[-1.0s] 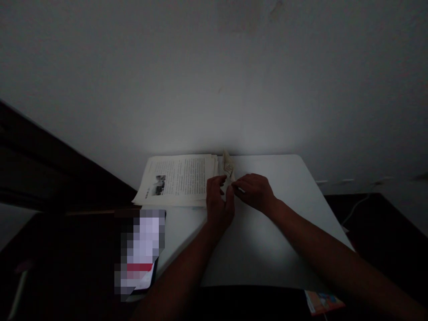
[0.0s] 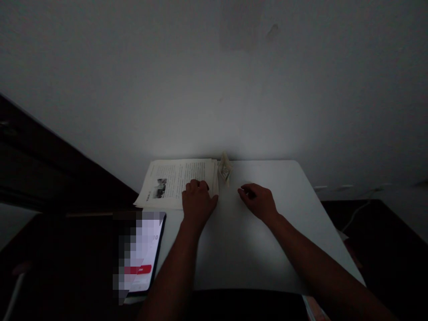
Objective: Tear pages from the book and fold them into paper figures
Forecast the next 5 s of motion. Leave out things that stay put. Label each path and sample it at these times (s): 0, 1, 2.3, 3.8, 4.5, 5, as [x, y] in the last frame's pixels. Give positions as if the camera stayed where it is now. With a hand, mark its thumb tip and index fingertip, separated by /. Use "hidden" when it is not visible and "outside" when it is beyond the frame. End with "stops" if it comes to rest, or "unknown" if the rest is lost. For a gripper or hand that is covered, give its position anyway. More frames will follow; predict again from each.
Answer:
book page with photo: [178, 182] [178, 182] [180, 181] [181, 180] [181, 180] [203, 175]
left hand: [215, 196]/[207, 190] [207, 193]/[206, 197] [213, 191]/[214, 190] [215, 189]/[216, 190] [210, 185]/[210, 186] [216, 185]/[214, 186]

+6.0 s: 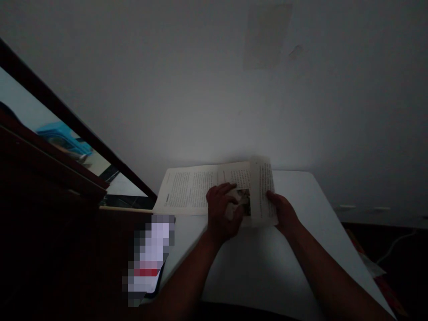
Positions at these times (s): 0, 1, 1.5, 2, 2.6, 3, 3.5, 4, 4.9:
book page with photo: [249, 192] [247, 201] [253, 207] [253, 209] stops
left hand: [240, 207]/[238, 204] [243, 199]/[236, 191] [246, 203]/[242, 193] [242, 200]/[242, 194] [238, 197]/[238, 205] stops
right hand: [266, 192]/[254, 195] [257, 204]/[256, 197] [265, 199]/[261, 192] [263, 201]/[261, 195] [263, 201]/[262, 196] stops

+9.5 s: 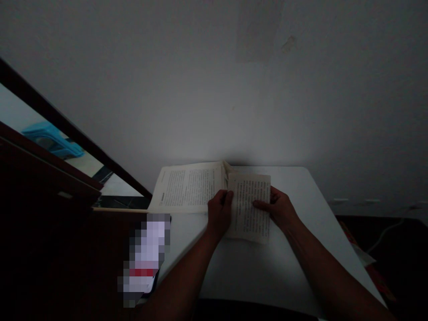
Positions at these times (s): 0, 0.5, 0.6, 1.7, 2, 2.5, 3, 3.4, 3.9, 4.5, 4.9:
book page with photo: [249, 207] [246, 205] [246, 205] [277, 231] [268, 235] [261, 231] stops
left hand: [231, 192]/[232, 198] [229, 190]/[229, 198] [228, 190]/[229, 198] [253, 209]/[250, 218] [246, 215]/[241, 218] [239, 217]/[236, 214] stops
right hand: [255, 204]/[256, 189] [259, 202]/[258, 191] [259, 202]/[258, 191] [294, 229]/[293, 225] [283, 229]/[284, 215] [277, 229]/[273, 229] [279, 228]/[273, 228] [281, 240]/[273, 225] [287, 264]/[276, 226] [286, 262]/[273, 208] [287, 258]/[269, 199]

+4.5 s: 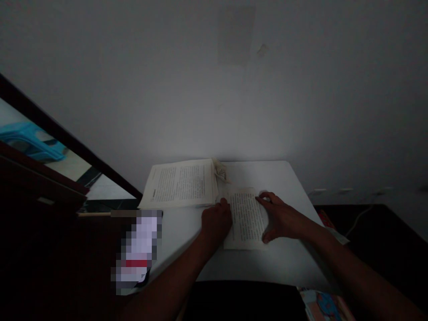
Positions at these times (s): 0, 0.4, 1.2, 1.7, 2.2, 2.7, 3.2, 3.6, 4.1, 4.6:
right hand: [266, 244]/[255, 198] [267, 241]/[252, 190] [266, 238]/[250, 187] [255, 193]/[254, 183] [254, 199]/[254, 186] [254, 200]/[254, 186] [253, 199]/[255, 184] [256, 204]/[253, 200] [259, 204]/[255, 202] [258, 194]/[254, 193]

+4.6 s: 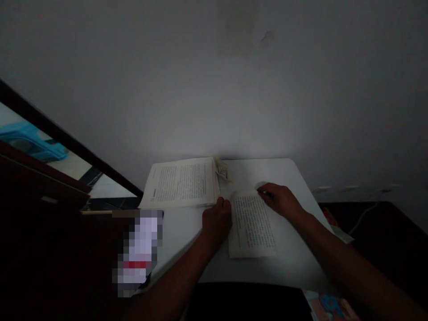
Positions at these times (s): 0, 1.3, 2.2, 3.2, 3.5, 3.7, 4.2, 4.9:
book page with photo: [251, 224] [251, 226] [251, 225] [251, 225] [248, 220] [245, 211] [247, 200] [243, 226]
left hand: [225, 208]/[227, 211] [228, 206]/[226, 209] [228, 206]/[226, 209] [229, 206]/[226, 208] [228, 202]/[228, 203] [223, 197]/[223, 198] [226, 198]/[224, 201] [232, 206]/[234, 207]
right hand: [261, 194]/[257, 192] [262, 204]/[257, 202] [272, 239]/[261, 200] [277, 258]/[253, 201] [271, 223]/[263, 194] [271, 210]/[264, 203] [270, 215]/[268, 211] [268, 218]/[272, 221]

